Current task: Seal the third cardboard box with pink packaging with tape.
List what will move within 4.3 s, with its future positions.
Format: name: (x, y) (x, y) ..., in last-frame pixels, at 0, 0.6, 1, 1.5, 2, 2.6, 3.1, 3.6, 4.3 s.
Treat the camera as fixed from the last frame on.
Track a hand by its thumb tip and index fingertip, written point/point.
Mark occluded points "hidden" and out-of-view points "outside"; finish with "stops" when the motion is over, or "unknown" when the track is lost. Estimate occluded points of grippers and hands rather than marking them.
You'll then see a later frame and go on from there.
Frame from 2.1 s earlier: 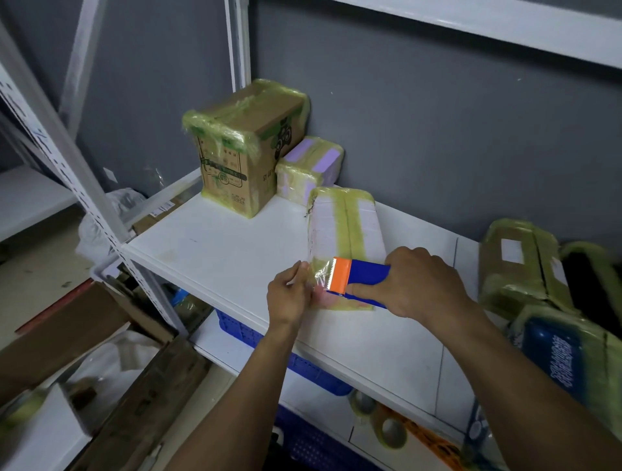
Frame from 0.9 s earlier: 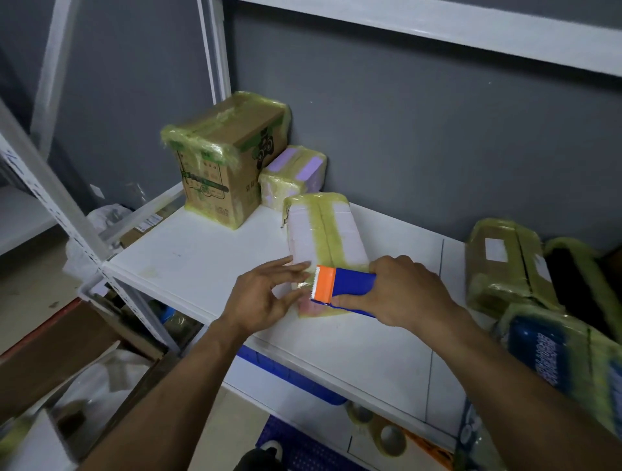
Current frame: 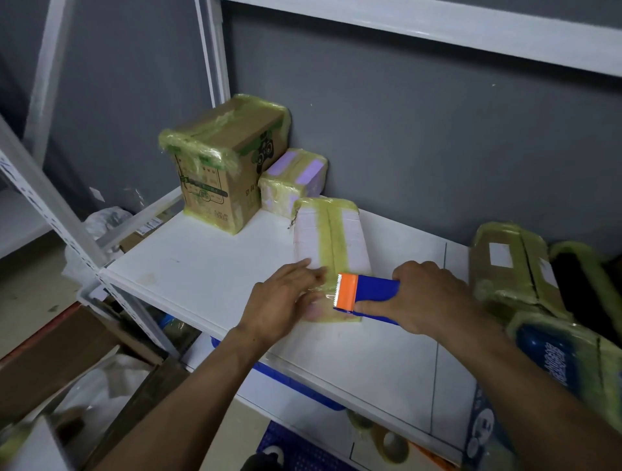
blue and orange tape dispenser: (365, 292) (381, 289) (381, 286) (386, 289) (394, 302) (387, 312) (409, 324) (394, 317) (378, 311)
pink and white taped box: (330, 253) (326, 252) (327, 245) (332, 245) (330, 253) (332, 258) (336, 258) (342, 259) (339, 254)
left hand: (319, 290)/(323, 273) (293, 286)/(318, 264) (331, 295)/(335, 266) (331, 289)/(344, 267) (301, 291)/(330, 271) (320, 302)/(339, 290) (322, 294)/(336, 286) (351, 307)/(338, 293) (348, 304)/(340, 286)
right hand: (358, 314)/(392, 287) (371, 308)/(407, 284) (370, 302)/(408, 282) (373, 304)/(415, 299) (381, 318)/(422, 300) (374, 325)/(414, 318) (398, 339)/(433, 334) (378, 330)/(416, 321) (363, 320)/(402, 315)

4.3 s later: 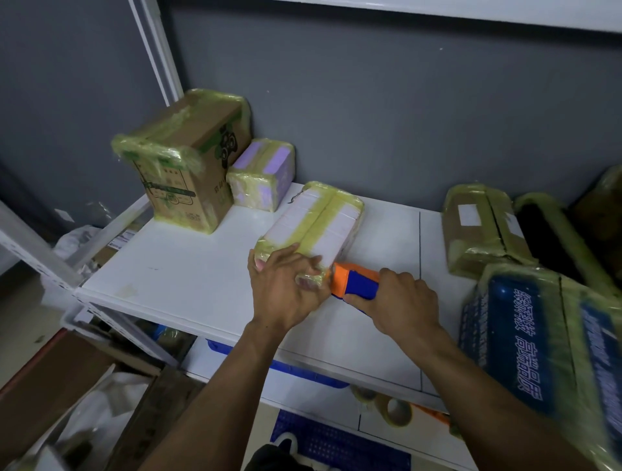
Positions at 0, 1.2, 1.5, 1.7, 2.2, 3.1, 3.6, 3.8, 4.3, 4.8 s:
blue and orange tape dispenser: (358, 284) (377, 253) (367, 246) (368, 244) (388, 255) (419, 255) (392, 268) (388, 273) (372, 277) (365, 278)
pink and white taped box: (312, 234) (313, 228) (317, 228) (315, 229) (307, 233) (339, 224) (334, 223) stops
left hand: (328, 281)/(318, 265) (337, 271)/(297, 232) (324, 274)/(299, 228) (300, 267)/(291, 217) (332, 262)/(319, 230) (373, 272)/(369, 239) (315, 255)/(318, 228) (311, 259)/(317, 238) (329, 253)/(335, 255) (318, 259)/(330, 256)
right hand: (345, 294)/(382, 284) (366, 249)/(384, 270) (357, 242)/(374, 263) (360, 241)/(375, 257) (381, 245)/(394, 270) (410, 248)/(423, 277) (383, 260)/(399, 285) (378, 272)/(394, 292) (364, 281)/(385, 294) (359, 282)/(376, 293)

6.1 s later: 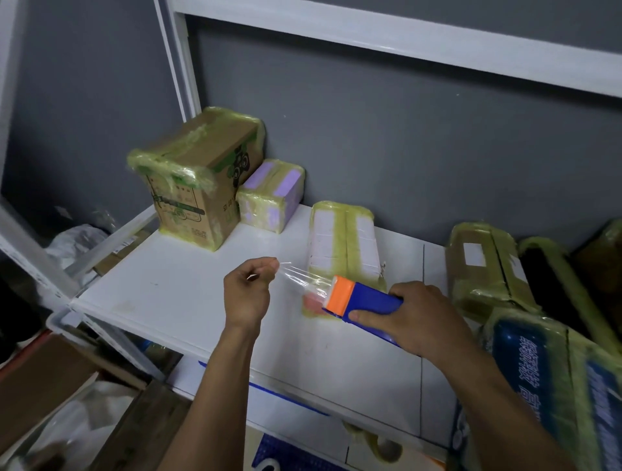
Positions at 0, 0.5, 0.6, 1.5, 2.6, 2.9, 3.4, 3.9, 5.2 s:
blue and orange tape dispenser: (362, 303) (352, 285) (351, 284) (352, 276) (372, 287) (372, 293) (381, 302) (389, 307) (411, 319)
left hand: (272, 269)/(275, 264) (281, 271)/(284, 266) (284, 269)/(286, 266) (310, 277)/(312, 261) (312, 276)/(322, 264) (325, 292)/(329, 272) (307, 294)/(321, 280) (329, 308)/(338, 285) (356, 312)/(365, 294)
right hand: (352, 315)/(383, 307) (339, 298)/(382, 278) (336, 296)/(380, 276) (338, 289)/(379, 269) (360, 300)/(397, 281) (360, 306)/(398, 291) (373, 316)/(405, 302) (379, 320)/(414, 306) (403, 326)/(437, 331)

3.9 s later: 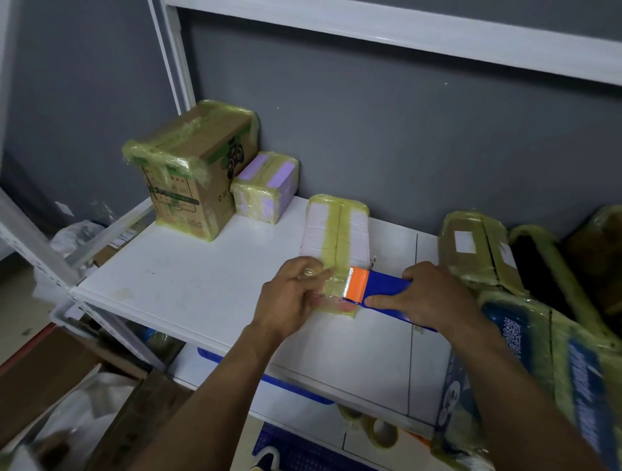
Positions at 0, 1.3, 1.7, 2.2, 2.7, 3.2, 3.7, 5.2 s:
blue and orange tape dispenser: (376, 289) (397, 301) (395, 315) (393, 314) (391, 321) (394, 323) (367, 313) (351, 303)
pink and white taped box: (334, 249) (337, 248) (342, 257) (331, 255) (328, 251) (328, 251) (324, 249) (316, 246)
left hand: (318, 292)/(328, 270) (345, 296)/(354, 278) (335, 292)/(345, 287) (327, 299)/(329, 285) (345, 299)/(338, 286) (339, 304)/(330, 282) (342, 295)/(325, 277) (331, 291)/(319, 276)
right hand: (365, 301)/(401, 289) (388, 307)/(422, 312) (385, 326)/(417, 329) (381, 325)/(418, 324) (378, 333)/(409, 339) (379, 331)/(412, 335) (352, 321)/(387, 320) (339, 309)/(375, 311)

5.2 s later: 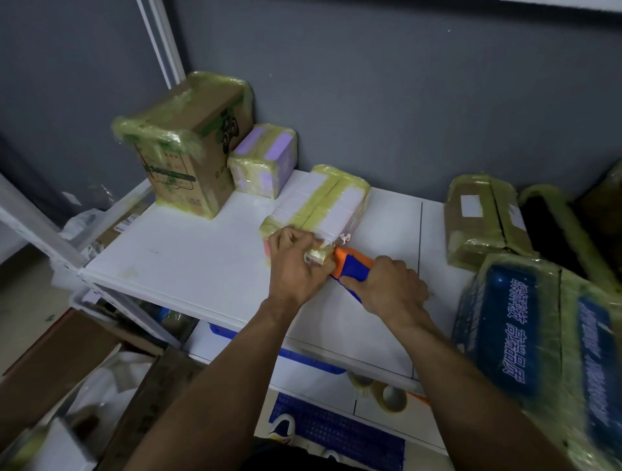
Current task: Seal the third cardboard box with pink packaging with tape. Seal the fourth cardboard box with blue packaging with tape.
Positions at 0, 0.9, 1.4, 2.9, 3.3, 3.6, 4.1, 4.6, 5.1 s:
blue and orange tape dispenser: (353, 269) (385, 242) (378, 214) (516, 180) (556, 208) (505, 202) (418, 197) (391, 200) (363, 196)
pink and white taped box: (317, 216) (308, 205) (307, 205) (311, 171) stops
blue printed taped box: (540, 340) (540, 340) (540, 340) (540, 340) (587, 369) (473, 339) (374, 294) (362, 285) (352, 276)
left hand: (332, 258)/(320, 244) (319, 233)/(313, 222) (306, 240)/(304, 229) (482, 261)/(468, 225) (537, 330)/(503, 280) (444, 300)/(437, 270) (376, 255)/(350, 225) (348, 265)/(334, 224) (328, 249)/(284, 209)
right hand: (341, 276)/(377, 276) (374, 239)/(397, 258) (369, 210)/(384, 230) (513, 169)/(510, 212) (552, 203)/(548, 239) (505, 193)/(493, 230) (416, 188)/(423, 226) (392, 186)/(397, 221) (361, 182)/(372, 215)

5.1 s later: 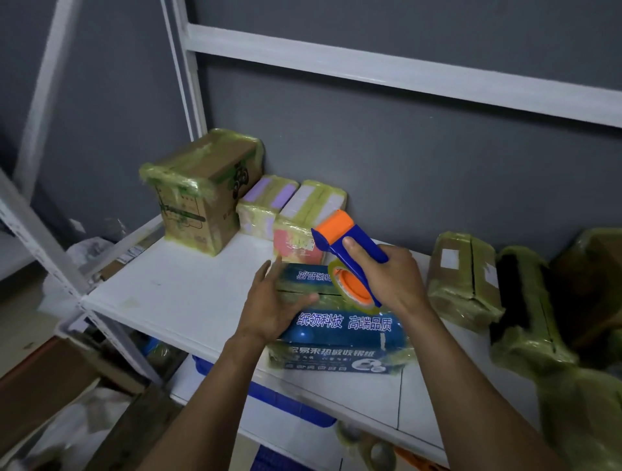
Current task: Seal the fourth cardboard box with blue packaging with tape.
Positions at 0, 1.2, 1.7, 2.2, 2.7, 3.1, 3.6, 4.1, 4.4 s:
blue and orange tape dispenser: (351, 252) (318, 271) (325, 272) (337, 272) (333, 271) (328, 267) (335, 269) (330, 268) (319, 281)
left hand: (319, 296)/(281, 256) (283, 277)/(284, 270) (274, 249)/(287, 259) (295, 263)/(305, 273) (299, 256)/(297, 274) (280, 253)/(280, 267) (253, 255)/(251, 269) (233, 253)/(232, 270) (235, 283)/(237, 297)
right hand: (349, 239)/(358, 268) (308, 256)/(334, 273) (319, 262)/(340, 281) (334, 264)/(344, 281) (332, 262)/(342, 273) (322, 252)/(342, 269) (326, 263)/(350, 268) (315, 259)/(344, 264) (300, 271)/(345, 270)

